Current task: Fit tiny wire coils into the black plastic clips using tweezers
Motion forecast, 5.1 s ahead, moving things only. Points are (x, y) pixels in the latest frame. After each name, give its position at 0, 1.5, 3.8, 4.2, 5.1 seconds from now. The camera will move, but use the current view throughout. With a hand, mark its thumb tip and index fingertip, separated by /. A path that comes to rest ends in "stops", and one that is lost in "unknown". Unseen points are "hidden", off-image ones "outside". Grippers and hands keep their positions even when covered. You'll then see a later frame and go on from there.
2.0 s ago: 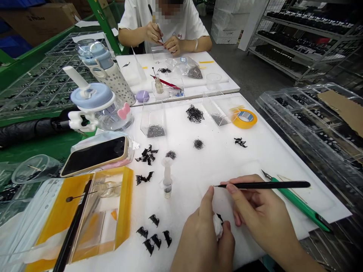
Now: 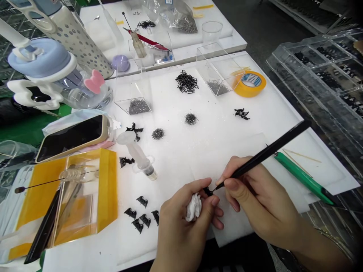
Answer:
black tweezers: (263, 156) (256, 155) hidden (267, 171) (256, 165)
crumpled white tissue: (194, 207) (191, 207) hidden (188, 217) (192, 216)
black plastic clip: (208, 191) (208, 193) hidden (200, 205) (208, 203)

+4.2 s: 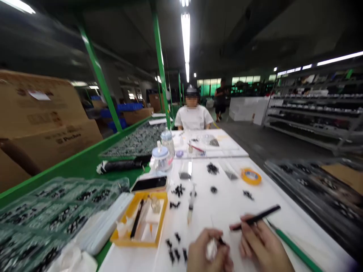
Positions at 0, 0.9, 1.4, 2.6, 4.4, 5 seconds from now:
black tweezers: (256, 218) (252, 216) (252, 215) (259, 186) (214, 176) (257, 217)
black plastic clip: (178, 237) (178, 237) (178, 237) (183, 236) hidden (228, 250)
left hand: (226, 239)/(225, 236) (231, 244)/(227, 242) (230, 242)/(225, 238) (180, 236)/(179, 236) unknown
right hand: (242, 224)/(241, 223) (240, 228)/(239, 227) (241, 225)/(239, 221) (246, 191)/(247, 191) (206, 185)/(205, 185) (232, 212)/(235, 211)

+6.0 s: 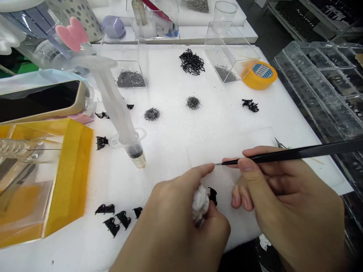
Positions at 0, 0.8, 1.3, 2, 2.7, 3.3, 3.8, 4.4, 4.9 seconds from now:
black tweezers: (292, 154) (300, 150) (282, 167) (281, 167) (280, 162) (271, 159) (271, 159) (264, 162) (269, 162)
crumpled white tissue: (200, 204) (194, 207) (186, 206) (185, 206) stops
black plastic clip: (213, 196) (211, 198) (210, 193) (210, 193) (210, 195) (205, 192) (205, 193) (208, 193) (208, 194)
tiny wire coil: (216, 164) (222, 165) (216, 194) (216, 193) (221, 186) (212, 185) (212, 185) (212, 193) (213, 192)
left hand: (210, 204)/(224, 174) (213, 206)/(217, 170) (217, 200)/(217, 192) (217, 200)/(215, 193) (216, 202)/(214, 194) (212, 199)/(209, 190) (214, 199)/(210, 191) (215, 202)/(217, 192) (213, 202)/(216, 192)
right hand: (239, 163)/(241, 158) (255, 161)/(255, 158) (249, 181)/(243, 179) (242, 187)/(238, 181) (257, 180)/(245, 170) (240, 183)/(234, 174) (239, 183)/(232, 173) (239, 180)/(229, 174) (240, 181)/(232, 175)

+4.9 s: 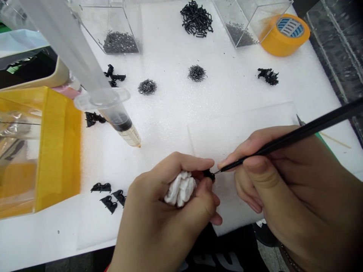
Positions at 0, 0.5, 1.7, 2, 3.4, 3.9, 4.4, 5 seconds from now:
black tweezers: (293, 137) (291, 137) (283, 142) (282, 143) hidden (277, 141) stops
right hand: (249, 162)/(239, 154) (252, 164)/(235, 155) (257, 159)/(243, 154) (255, 152)/(239, 154) unknown

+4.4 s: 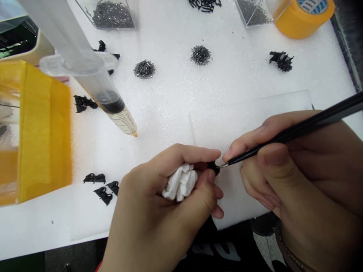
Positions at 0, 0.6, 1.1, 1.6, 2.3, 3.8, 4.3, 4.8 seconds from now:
black tweezers: hidden (296, 130) hidden hidden (304, 125) (303, 124) (304, 124) hidden
left hand: (212, 176)/(225, 163) (214, 179)/(227, 165) (214, 179)/(228, 164) (213, 182)/(227, 170) (213, 180)/(228, 166) (211, 181)/(229, 172) (213, 177)/(226, 171) (212, 180)/(226, 169)

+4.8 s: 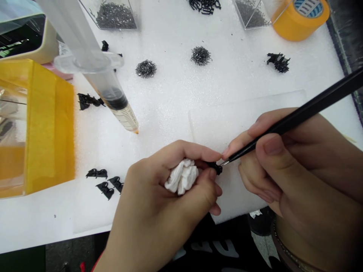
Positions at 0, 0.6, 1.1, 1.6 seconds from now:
crumpled white tissue: (182, 177) (181, 176) (183, 241) hidden
left hand: (210, 176)/(223, 165) (217, 175)/(228, 165) (192, 220)/(213, 207) (115, 208)/(133, 189)

